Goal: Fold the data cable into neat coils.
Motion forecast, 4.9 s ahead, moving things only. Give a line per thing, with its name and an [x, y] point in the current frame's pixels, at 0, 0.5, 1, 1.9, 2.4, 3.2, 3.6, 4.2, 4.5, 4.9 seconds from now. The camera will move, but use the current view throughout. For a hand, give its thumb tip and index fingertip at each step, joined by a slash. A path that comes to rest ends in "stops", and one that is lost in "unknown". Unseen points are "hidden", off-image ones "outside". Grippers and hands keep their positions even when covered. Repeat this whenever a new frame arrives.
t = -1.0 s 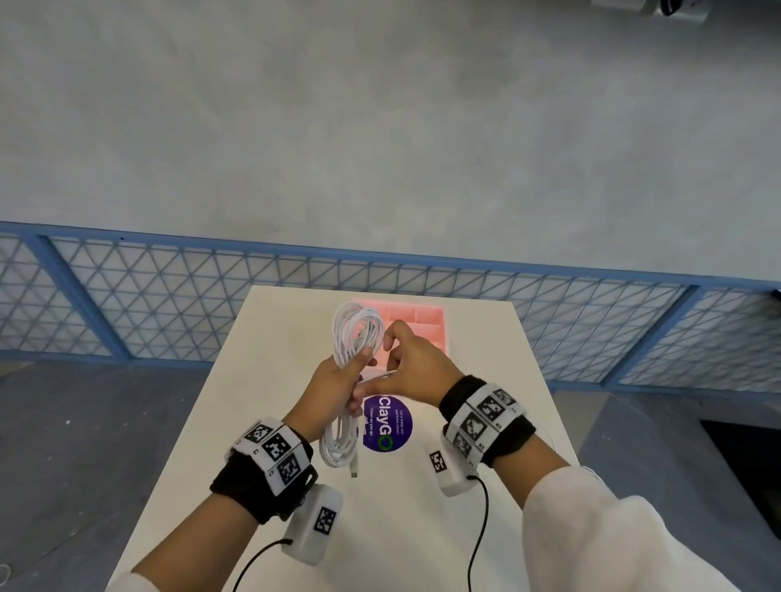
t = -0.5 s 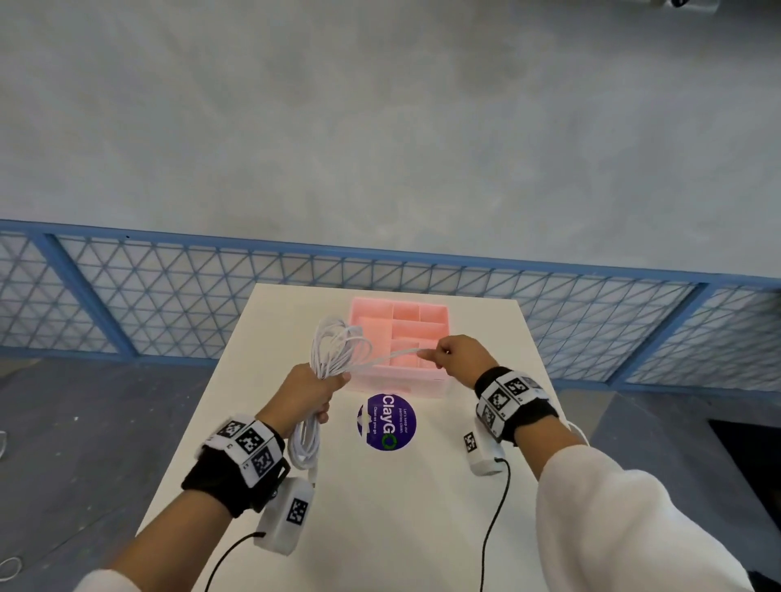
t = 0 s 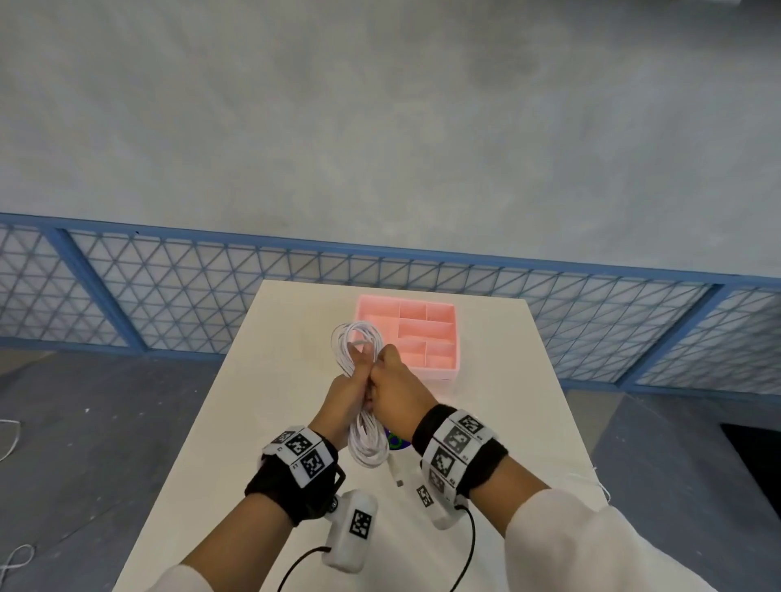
white data cable: [361, 386] [363, 391] [328, 361] [363, 381] [346, 381] [354, 381] [367, 378] [296, 337] [292, 343] [363, 375]
left hand: [372, 343]/[395, 380] [392, 367]/[381, 391] [341, 330]/[352, 353] [383, 341]/[387, 371] [387, 351]/[364, 374] [377, 344]/[375, 377] [384, 340]/[387, 370] [312, 305]/[314, 319] [314, 319]/[310, 331] [376, 340]/[388, 353]
right hand: [364, 381]/[351, 362] [377, 392]/[403, 356] [402, 395]/[413, 398] [367, 390]/[391, 355] [408, 378]/[415, 361] [388, 374]/[362, 339] [387, 376]/[384, 352] [412, 410]/[402, 419] [400, 420]/[391, 420] [369, 385]/[360, 382]

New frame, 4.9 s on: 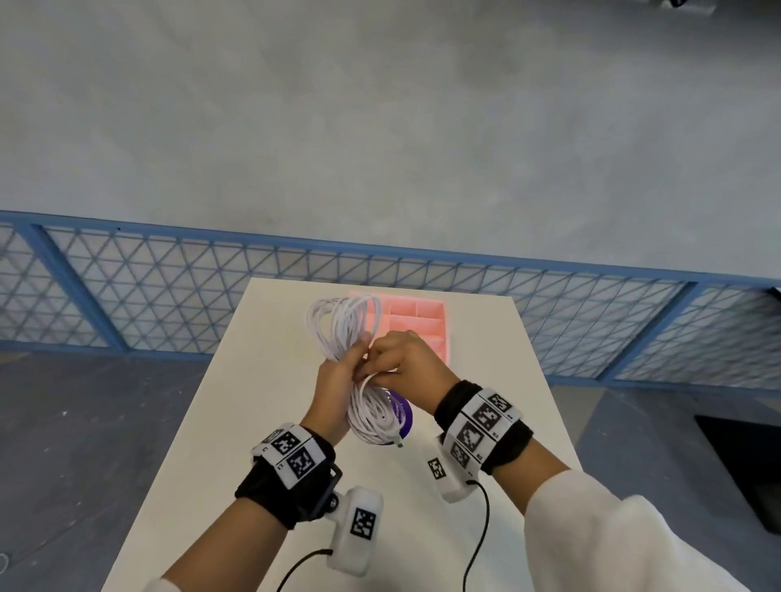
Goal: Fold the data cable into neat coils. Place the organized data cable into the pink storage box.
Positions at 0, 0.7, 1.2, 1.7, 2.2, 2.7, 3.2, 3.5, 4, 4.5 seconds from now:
white data cable: [358, 369] [351, 385] [374, 378] [391, 402] [411, 383] [441, 373] [363, 363] [365, 392] [375, 395] [389, 396]
clear plastic drawer of the pink storage box: [413, 371] [413, 371] [413, 371] [413, 371] [413, 371] [421, 345] [403, 347] [382, 351] [390, 350] [395, 350]
left hand: [371, 334]/[382, 347] [375, 370]/[373, 370] [390, 361]/[395, 353] [392, 374]/[417, 374] [438, 394]/[444, 407] [395, 375]/[397, 377] [409, 409]/[410, 431] [390, 422]/[399, 434] [384, 426]/[383, 401] [388, 404]/[390, 380]
right hand: [363, 378]/[354, 375] [388, 382]/[380, 371] [357, 366]/[371, 354] [376, 415]/[391, 365] [424, 416]/[429, 397] [454, 399]/[460, 390] [391, 374]/[388, 358] [387, 407]/[386, 391] [394, 419]/[393, 393] [397, 409]/[402, 389]

